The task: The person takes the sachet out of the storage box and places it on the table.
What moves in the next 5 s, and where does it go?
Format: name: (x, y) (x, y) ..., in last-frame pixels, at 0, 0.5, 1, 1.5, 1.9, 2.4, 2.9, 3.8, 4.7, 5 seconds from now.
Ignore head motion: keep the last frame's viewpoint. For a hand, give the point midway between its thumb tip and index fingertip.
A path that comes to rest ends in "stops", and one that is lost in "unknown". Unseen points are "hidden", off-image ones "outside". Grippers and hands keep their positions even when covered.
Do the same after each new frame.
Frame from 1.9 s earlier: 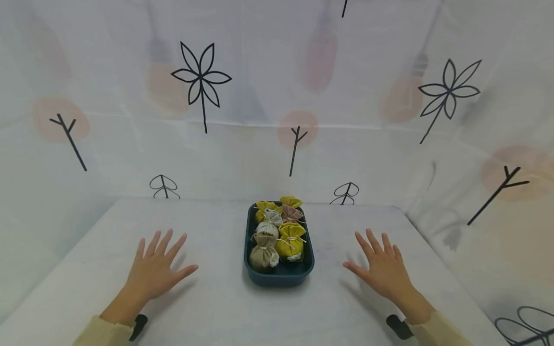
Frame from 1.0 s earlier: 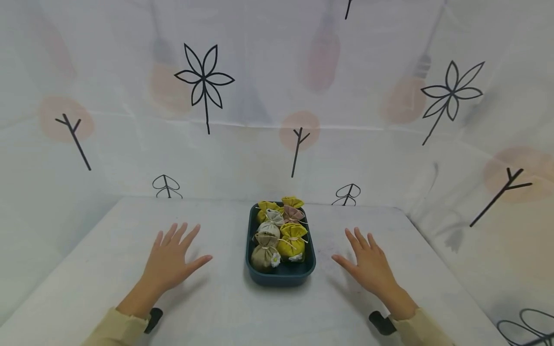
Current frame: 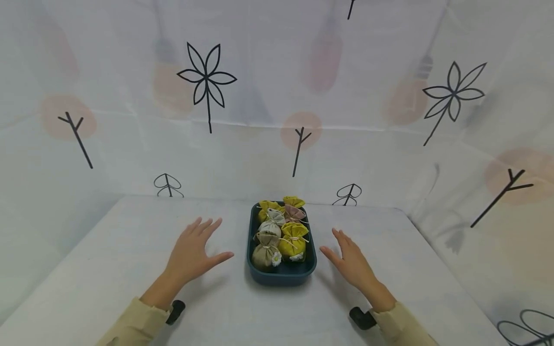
beige drawstring sachet: (267, 253) (267, 253) (267, 253) (267, 253) (267, 253) (267, 254) (268, 254) (265, 246) (252, 237) (241, 235)
left hand: (233, 239) (247, 235) (259, 233) (269, 234) (274, 238) (276, 240) (277, 239) (274, 228) (258, 216) (247, 214)
right hand: (336, 239) (332, 236) (325, 232) (319, 234) (318, 239) stops

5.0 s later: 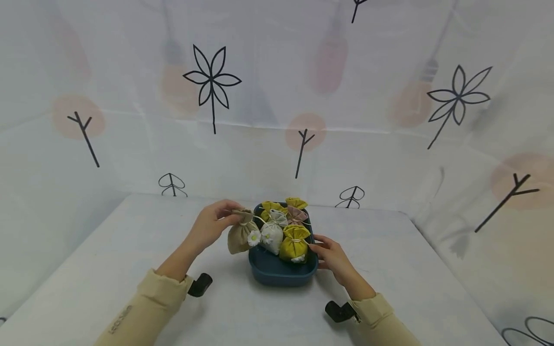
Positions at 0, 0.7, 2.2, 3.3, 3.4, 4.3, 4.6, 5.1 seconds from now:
beige drawstring sachet: (243, 235) (226, 222) (213, 220) stops
left hand: (250, 214) (231, 203) (216, 205) (215, 208) (213, 207) (223, 212) (234, 216) (253, 215)

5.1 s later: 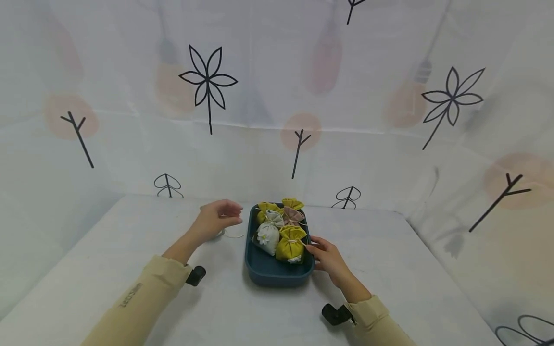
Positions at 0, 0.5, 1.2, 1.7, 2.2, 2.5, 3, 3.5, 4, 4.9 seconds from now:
yellow drawstring sachet: (291, 245) (291, 245) (291, 245) (291, 245) (290, 245) (290, 246) (290, 244) (287, 237) (279, 233) (261, 230)
left hand: (249, 216) (266, 215) (289, 217) (300, 225) (304, 231) (303, 231) (302, 229) (298, 220) (290, 214) (270, 209)

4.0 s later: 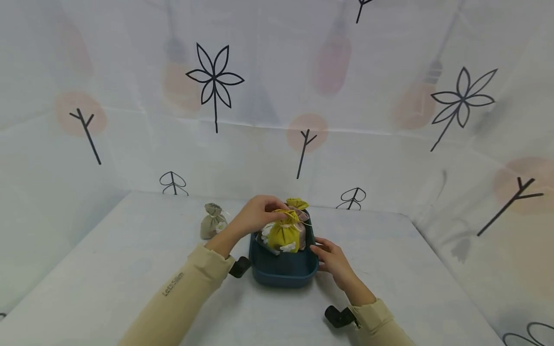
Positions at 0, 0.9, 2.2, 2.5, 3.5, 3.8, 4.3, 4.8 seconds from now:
yellow drawstring sachet: (284, 234) (266, 230) (214, 226) (202, 226) (184, 225) stops
left hand: (295, 215) (275, 209) (218, 208) (203, 208) (188, 209) (188, 209) (185, 208) (180, 205)

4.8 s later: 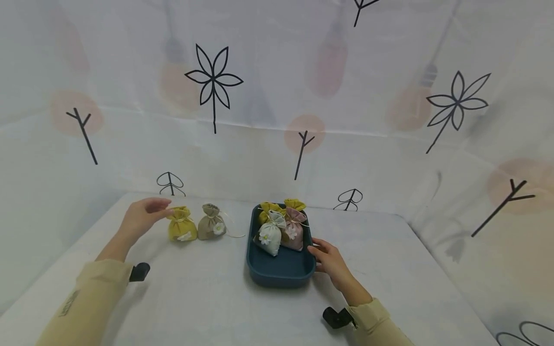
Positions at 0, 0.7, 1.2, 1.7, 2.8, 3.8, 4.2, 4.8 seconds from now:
left hand: (178, 206) (203, 206) (219, 205) (233, 204) (268, 202) (288, 208) (287, 213) (289, 218)

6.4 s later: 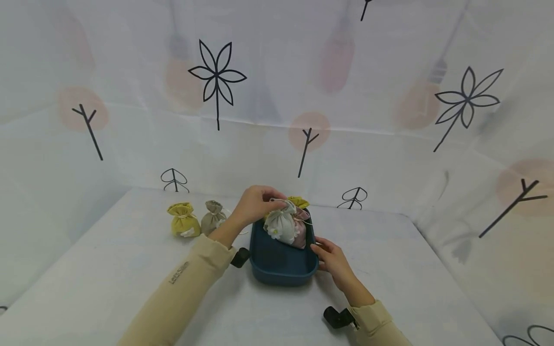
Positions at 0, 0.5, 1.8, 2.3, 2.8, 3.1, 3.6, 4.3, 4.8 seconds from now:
white drawstring sachet: (280, 223) (269, 222) (225, 226) (216, 230) (214, 234) (214, 234) (218, 240) stops
left hand: (294, 203) (279, 201) (232, 208) (221, 213) (218, 217) (219, 217) (220, 215) (249, 213) (266, 211)

